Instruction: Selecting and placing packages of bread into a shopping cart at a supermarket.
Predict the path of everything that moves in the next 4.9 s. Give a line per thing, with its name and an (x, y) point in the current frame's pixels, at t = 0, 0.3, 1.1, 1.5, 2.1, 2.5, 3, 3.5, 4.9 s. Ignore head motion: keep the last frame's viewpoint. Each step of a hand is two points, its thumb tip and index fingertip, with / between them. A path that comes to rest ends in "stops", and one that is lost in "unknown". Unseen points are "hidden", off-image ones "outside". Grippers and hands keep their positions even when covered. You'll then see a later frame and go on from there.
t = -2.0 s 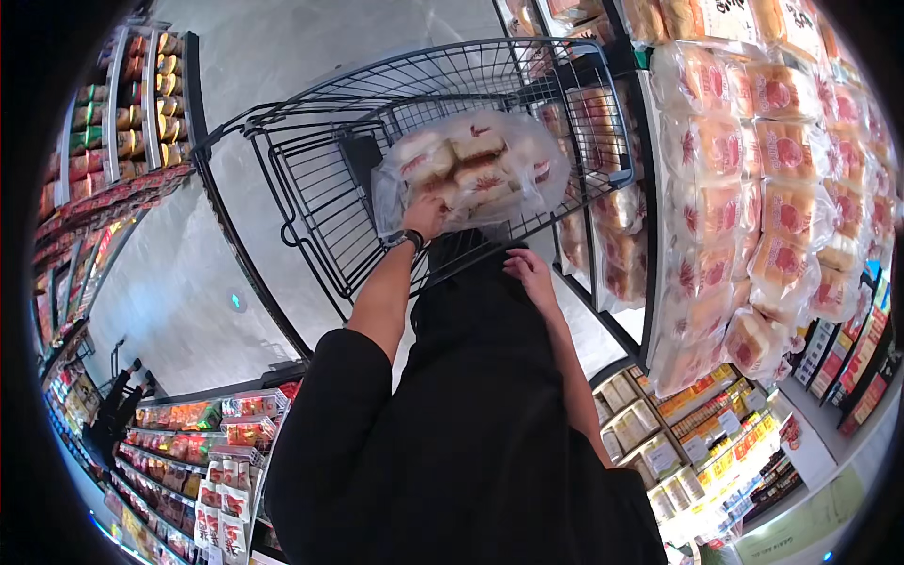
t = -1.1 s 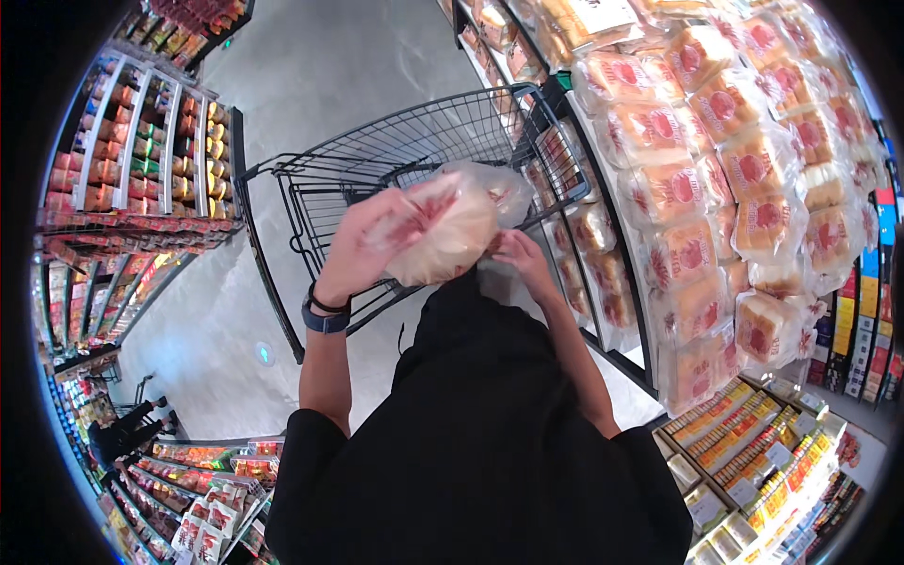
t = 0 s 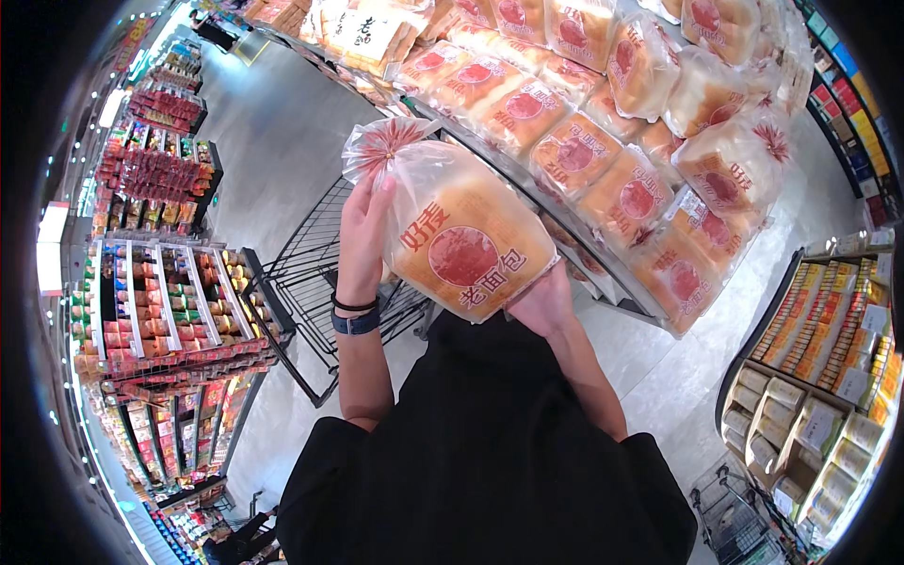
bagged bread loaf with red label: (458, 230) (453, 207) (429, 16) (441, 26) stops
left hand: (388, 180)/(398, 162) (384, 162)/(396, 152) outside (434, 0)/outside (465, 61)/(412, 41) (462, 59)/(409, 39) (384, 202)/(358, 187) (371, 290)/(367, 281) (386, 270)/(383, 268)
right hand: (549, 243)/(499, 231) (543, 225)/(496, 213) (500, 166)/(480, 170) (502, 170)/(489, 169) (480, 169)/(470, 167) (489, 178)/(478, 177) (501, 223)/(486, 224) (479, 262)/(465, 264) (415, 252)/(414, 253)

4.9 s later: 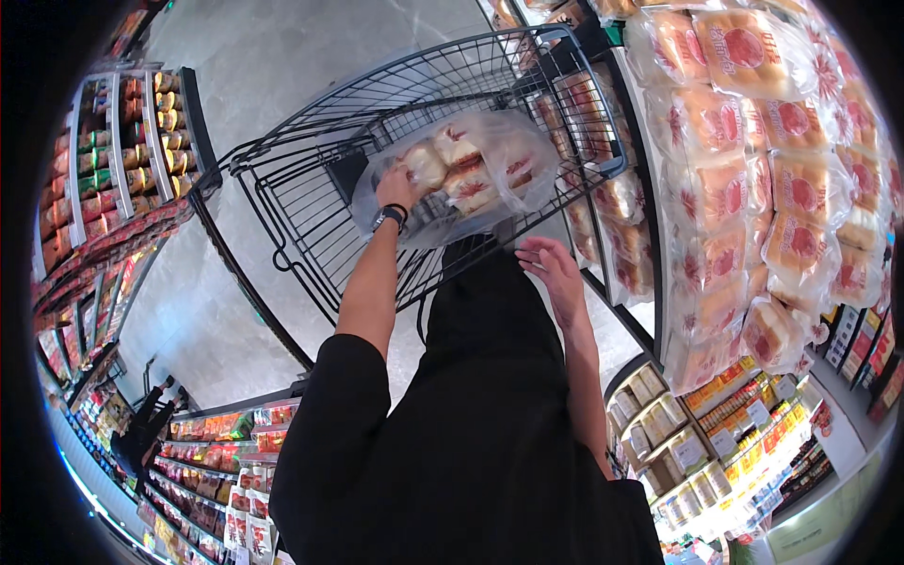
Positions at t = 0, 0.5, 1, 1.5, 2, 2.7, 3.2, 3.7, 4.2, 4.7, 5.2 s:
bagged bread loaf with red label: (420, 169) (428, 225) (564, 411) (660, 387) (711, 352) (808, 206) (805, 157) (788, 141) stops
left hand: (415, 182)/(409, 176) (406, 207)/(395, 207) (503, 486)/(494, 413) (692, 331)/(695, 284) (732, 308)/(733, 284) (833, 190)/(839, 186) (790, 147)/(806, 138) (738, 148)/(738, 133) (710, 166)/(722, 157) (478, 243)/(479, 235) (436, 204)/(425, 188)
right hand: (543, 250)/(530, 239) (559, 266)/(543, 255) (590, 275)/(541, 270) (656, 345)/(619, 328) (675, 344)/(658, 317) (762, 220)/(744, 188) (742, 179)/(733, 167) (745, 183)/(739, 167) (727, 227)/(722, 211) (641, 282)/(628, 270) (609, 279)/(596, 267)

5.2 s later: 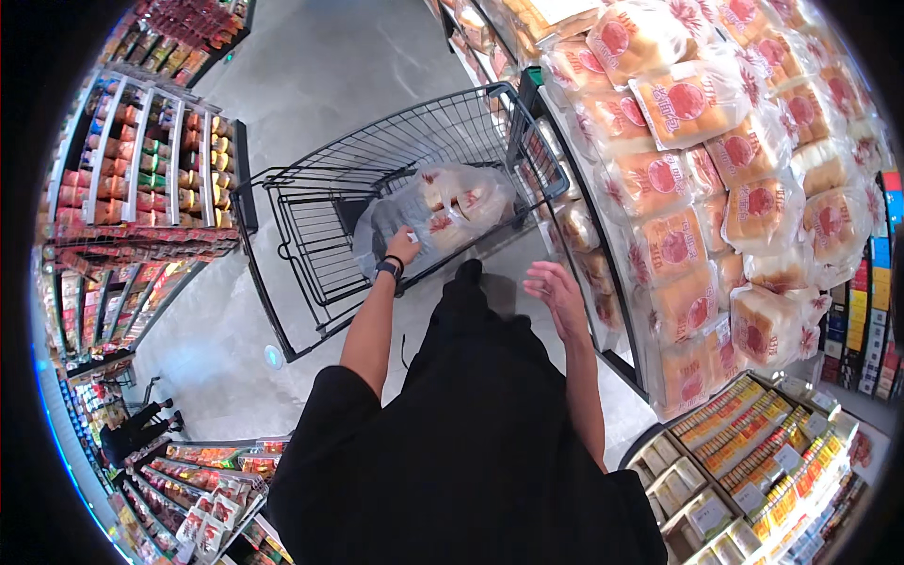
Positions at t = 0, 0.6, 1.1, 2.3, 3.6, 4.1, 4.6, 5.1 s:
bagged bread loaf with red label: (446, 226) (421, 231) (430, 231) (568, 306) (726, 178) (717, 167) stops
left hand: (418, 243)/(411, 231) (430, 241)/(413, 227) (429, 241)/(425, 229) (505, 223)/(504, 191) (744, 162)/(765, 145) (672, 186)/(685, 165) (608, 222)/(620, 198) (437, 242)/(438, 234)
right hand: (548, 273)/(535, 265) (504, 278)/(496, 273) (506, 274)/(498, 268) (603, 302)/(569, 282) (691, 218)/(684, 200) (682, 223)/(685, 208) (649, 273)/(640, 251) (574, 290)/(559, 280)

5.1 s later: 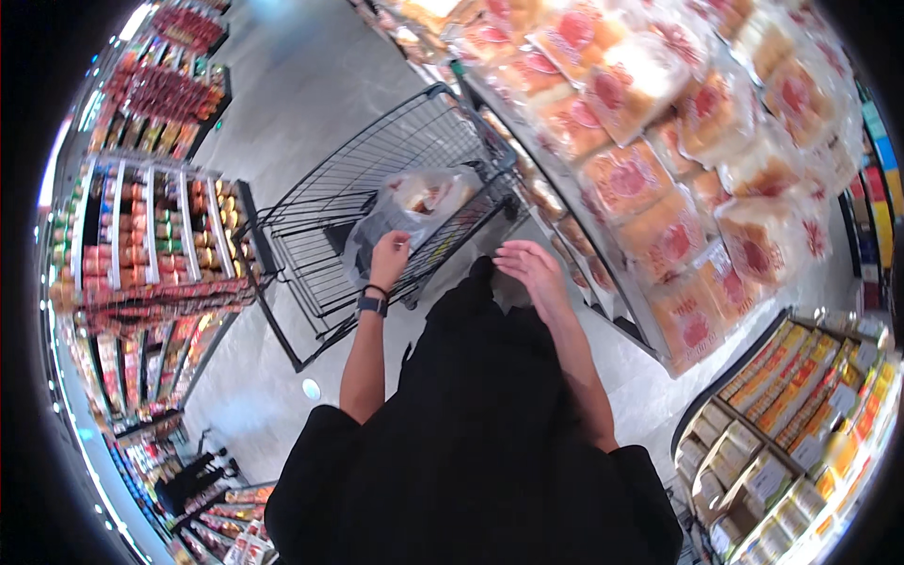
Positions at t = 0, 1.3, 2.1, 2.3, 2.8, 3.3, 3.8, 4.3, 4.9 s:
bagged bread loaf with red label: (415, 198) (398, 220) (346, 235) (367, 225) (527, 217) (684, 183) (687, 149) (679, 145) (679, 145)
left hand: (406, 242)/(406, 235) (398, 220)/(393, 222) (294, 237)/(304, 209) (329, 206)/(338, 189) (506, 190)/(512, 176) (696, 134)/(716, 135) (678, 169)/(693, 121) (596, 188)/(605, 157) (409, 245)/(404, 238)
right hand: (524, 250)/(507, 245) (487, 244)/(482, 244) (427, 206)/(403, 218) (445, 213)/(415, 221) (555, 237)/(547, 219) (654, 238)/(657, 217) (665, 214)/(673, 197) (664, 237)/(658, 225) (494, 239)/(491, 229)

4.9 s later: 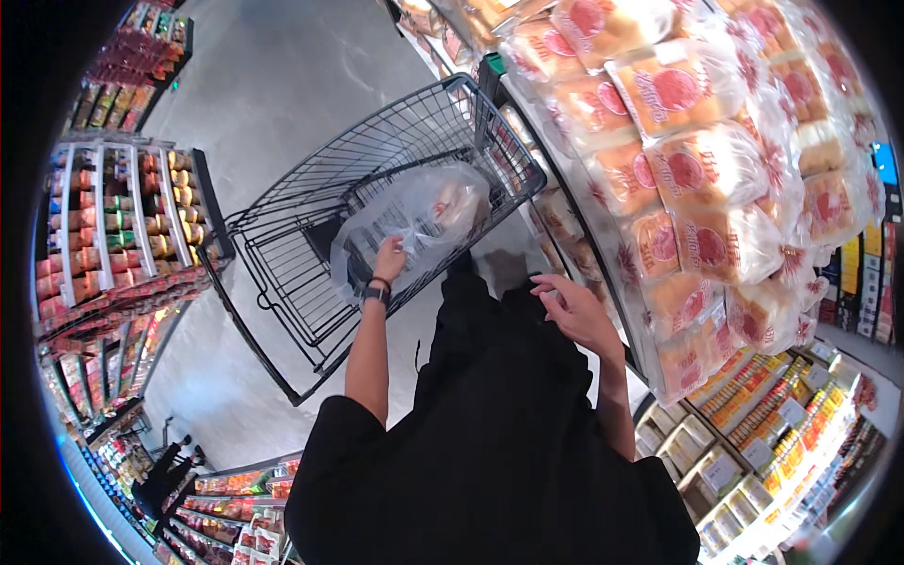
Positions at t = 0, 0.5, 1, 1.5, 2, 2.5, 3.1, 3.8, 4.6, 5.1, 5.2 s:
bagged bread loaf with red label: (455, 203) (455, 203) (462, 202) (437, 212) (349, 254) (380, 299) (642, 336) (743, 334) (730, 313) stops
large translucent plastic bag: (408, 229) (437, 223) stops
left hand: (406, 248)/(400, 238) (462, 209)/(460, 200) (453, 215)/(451, 209) (429, 219)/(429, 217) (347, 261)/(347, 252) (295, 322)/(301, 276) (641, 348)/(666, 298) (767, 334)/(781, 337) (710, 322)/(735, 306) (727, 261)/(747, 257) (713, 195)/(726, 183)
right hand: (544, 298)/(538, 281) (512, 312)/(515, 294) (501, 304)/(503, 286) (493, 302)/(495, 287) (474, 291)/(473, 276) (481, 239)/(433, 238) (648, 328)/(624, 287) (700, 350)/(708, 332) (705, 342)/(714, 323) (712, 357)/(709, 354) (699, 363)/(696, 363)

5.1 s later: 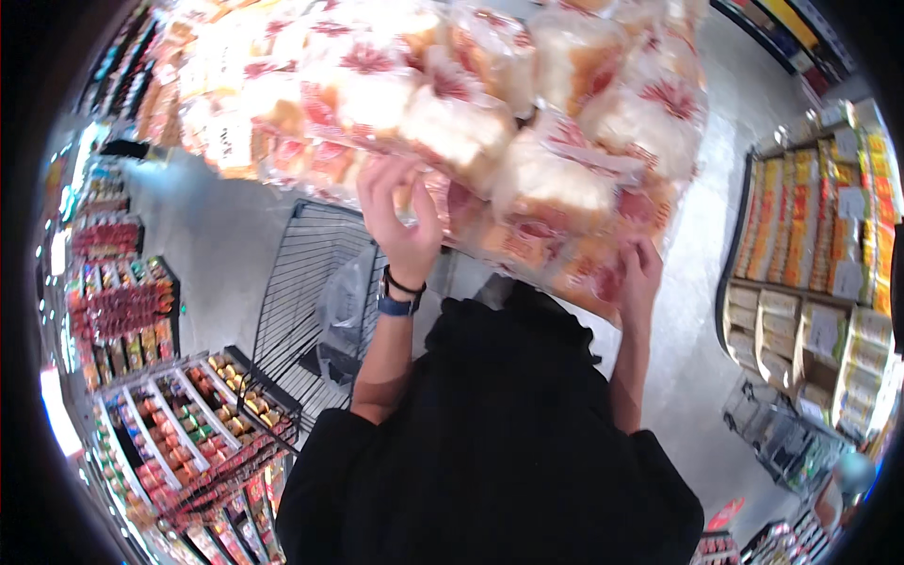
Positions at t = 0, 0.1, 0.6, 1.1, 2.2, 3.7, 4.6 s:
bagged bread loaf with red label: (275, 100) (275, 100) (281, 106) (280, 115) (250, 374) (344, 328) (346, 331)
large translucent plastic bag: (345, 314) (345, 314) (345, 314) (345, 314) (345, 314) (319, 324) (317, 325)
left hand: (413, 178)/(405, 158) (352, 157)/(339, 143) (257, 90)/(233, 82) (260, 107)/(257, 96) (218, 377)/(210, 368) (341, 339)/(338, 335) (356, 344)/(366, 345)
right hand: (622, 243)/(614, 243) (608, 262)/(600, 267) (511, 305)/(508, 306) (477, 320)/(473, 312) (387, 299)/(383, 298) (344, 306)/(347, 300) (359, 323)/(355, 309)

